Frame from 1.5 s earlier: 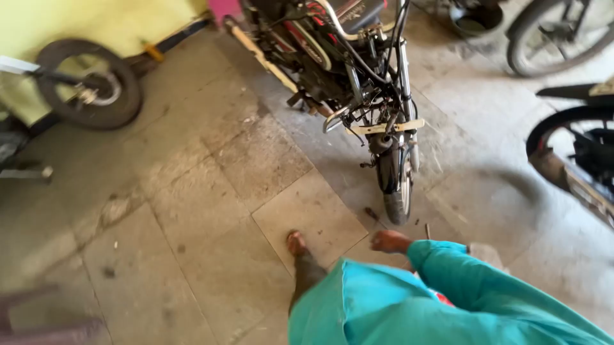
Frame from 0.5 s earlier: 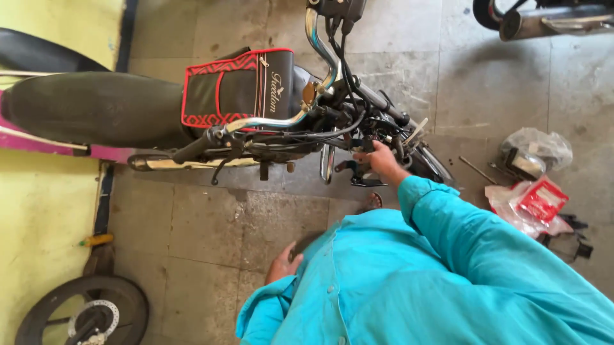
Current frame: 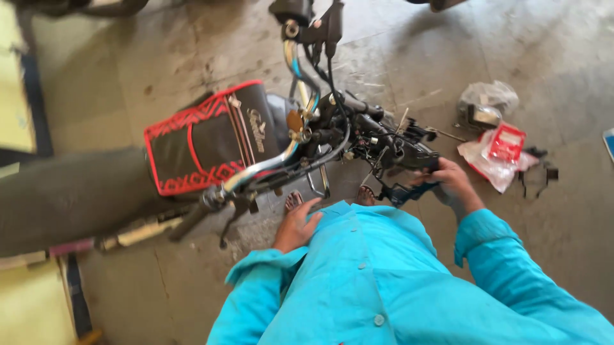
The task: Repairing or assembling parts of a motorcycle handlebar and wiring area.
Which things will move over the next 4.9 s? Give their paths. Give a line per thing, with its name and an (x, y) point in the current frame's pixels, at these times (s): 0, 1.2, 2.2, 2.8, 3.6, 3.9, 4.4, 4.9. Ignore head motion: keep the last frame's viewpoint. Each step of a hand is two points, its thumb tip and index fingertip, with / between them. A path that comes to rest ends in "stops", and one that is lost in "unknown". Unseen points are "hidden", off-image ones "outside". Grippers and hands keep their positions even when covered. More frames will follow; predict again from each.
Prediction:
black metal headlight bracket: (414, 174) (505, 140) (503, 132) (486, 141) (489, 145) (487, 139) (440, 123) (397, 138)
chrome motorcycle handlebar: (307, 125) (335, 103) (344, 100) (323, 110) (321, 114) (325, 110) (331, 108) (308, 123)
left hand: (321, 217)/(318, 200) (413, 94)/(408, 88) (413, 94)/(415, 86) (388, 110)/(385, 114) (387, 95)/(383, 98) (400, 102)/(400, 93) (362, 112)/(370, 96) (305, 162)/(308, 145)
right hand: (431, 181)/(424, 170) (476, 174)/(469, 164) (479, 162)/(480, 147) (478, 162)/(475, 150) (475, 163)/(476, 148) (473, 163)/(474, 149) (434, 149)/(432, 139) (412, 154)/(408, 146)

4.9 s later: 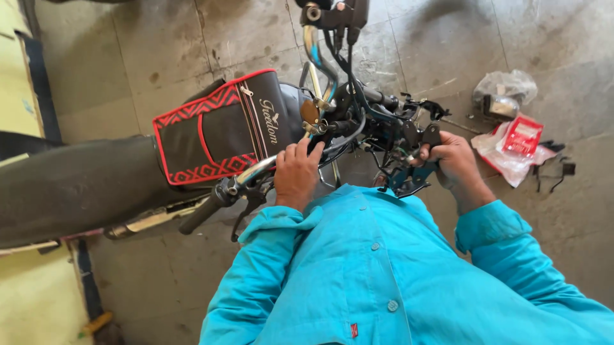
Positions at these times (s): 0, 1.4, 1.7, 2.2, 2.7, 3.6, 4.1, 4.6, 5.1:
black metal headlight bracket: (418, 146) (415, 140) (413, 143) (418, 145) (421, 141) (425, 139) (427, 139) (418, 146) (413, 134)
left hand: (315, 158)/(320, 141) (296, 181)/(290, 172) (282, 171)/(284, 169) (284, 171)/(294, 170) (289, 168)/(292, 168) (344, 154)/(348, 151) (351, 132)/(358, 126) (379, 139)/(380, 136) (386, 157)/(392, 150)
right hand: (430, 157)/(426, 148) (426, 151)/(422, 143) (425, 155)/(421, 147) (428, 154)/(425, 145) (432, 151)/(427, 142) (437, 148)/(433, 139) (439, 147)/(436, 138) (432, 155)/(424, 145) (427, 145)/(419, 135)

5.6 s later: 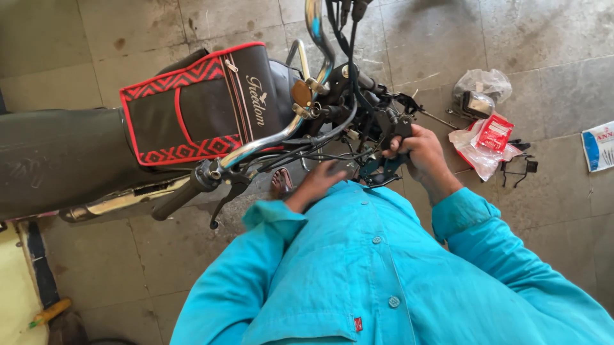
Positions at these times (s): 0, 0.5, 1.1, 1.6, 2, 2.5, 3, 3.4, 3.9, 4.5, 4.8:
black metal headlight bracket: (391, 136) (385, 126) (381, 131) (381, 129) (389, 134) (385, 157) (362, 137) (334, 127) (343, 131) (336, 128) (336, 128)
left hand: (344, 175)/(337, 158) (334, 154)/(335, 150) (327, 156)/(331, 157) (327, 169)/(327, 159) (332, 153)/(331, 139) (338, 132)/(344, 131) (331, 159)/(328, 150) (372, 166)/(347, 138) (367, 162)/(348, 139) (361, 223)/(349, 216) (387, 216)/(374, 214)
right hand: (401, 149)/(395, 139) (394, 140)/(391, 131) (390, 139)/(385, 125) (392, 142)/(389, 136) (402, 147)/(398, 140) (406, 163)/(402, 159) (395, 130)/(391, 128) (368, 120)/(370, 114) (395, 184)/(393, 164) (488, 287)/(486, 291) (493, 207)/(493, 207)

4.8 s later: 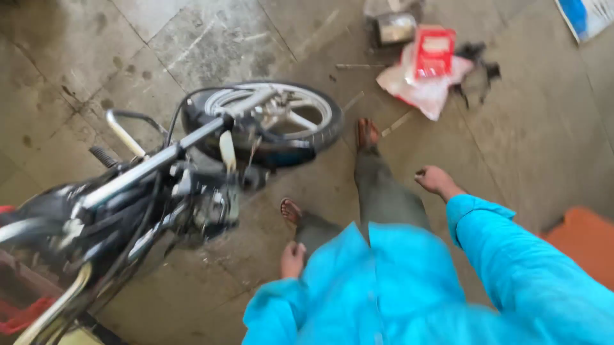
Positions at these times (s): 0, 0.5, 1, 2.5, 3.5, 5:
black metal headlight bracket: (206, 206) hidden hidden (200, 170) (180, 242) (173, 222)
left hand: (303, 252)/(295, 249) (331, 234)/(306, 224) (320, 204)/(297, 194) (210, 204)/(198, 209) (150, 332)/(179, 319) (128, 305)/(161, 298)
right hand: (414, 182)/(417, 178) (337, 110)/(340, 108) (312, 85)/(312, 85) (368, 154)/(371, 147) (211, 180)/(208, 178) (175, 176)/(185, 168)

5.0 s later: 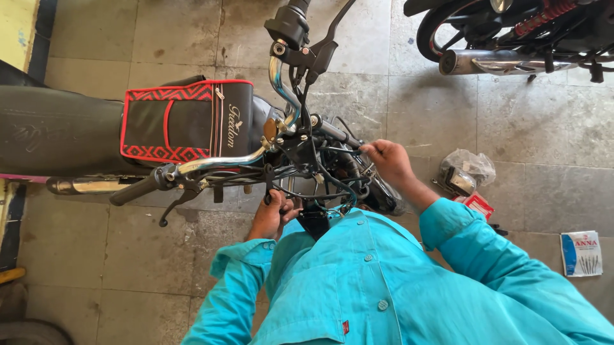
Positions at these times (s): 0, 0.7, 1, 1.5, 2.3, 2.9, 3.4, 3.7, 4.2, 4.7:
black metal headlight bracket: (293, 177) (293, 172) (293, 174) (292, 172) (298, 175) (303, 176) (327, 185) (334, 181) (336, 180) (341, 182)
left hand: (272, 191)/(280, 208) (267, 187)/(278, 204) (268, 187)/(279, 204) (268, 186)/(277, 203) (275, 184)/(280, 198) (303, 182)/(296, 194) (333, 210)/(322, 197) (340, 207)/(331, 194) (339, 207)/(336, 191) (288, 209)/(294, 206)
right hand: (365, 149)/(367, 151) (372, 170)/(374, 165) (368, 179)/(369, 173) (366, 176)/(367, 176) (393, 152)/(382, 162) (375, 152)/(364, 158) (342, 181)/(344, 160) (351, 176)/(353, 158) (351, 181)/(353, 148) (353, 181)/(356, 153)

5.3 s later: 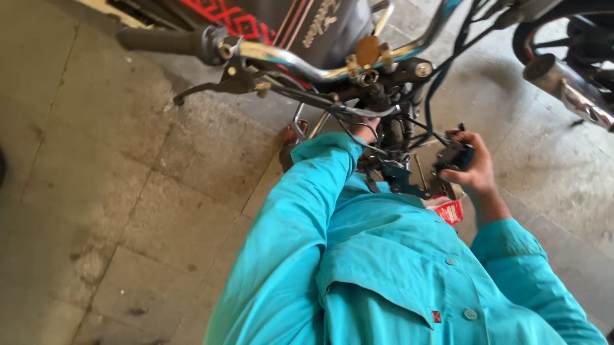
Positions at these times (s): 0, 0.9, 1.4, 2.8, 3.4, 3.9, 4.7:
black metal headlight bracket: (422, 172) (404, 161) (400, 152) (395, 141) (386, 140) (384, 136) (385, 134)
left hand: (382, 118)/(386, 114) (385, 121)/(387, 115) (368, 138)/(370, 127) (352, 151)/(351, 138) (351, 137)/(339, 120) (346, 112)/(349, 102) (351, 107)/(349, 95)
right hand: (444, 175)/(454, 140) (423, 167)/(429, 131) (416, 155)/(429, 124) (413, 144)/(428, 117) (407, 139)/(425, 116) (406, 135)/(424, 113) (406, 131)/(424, 110)

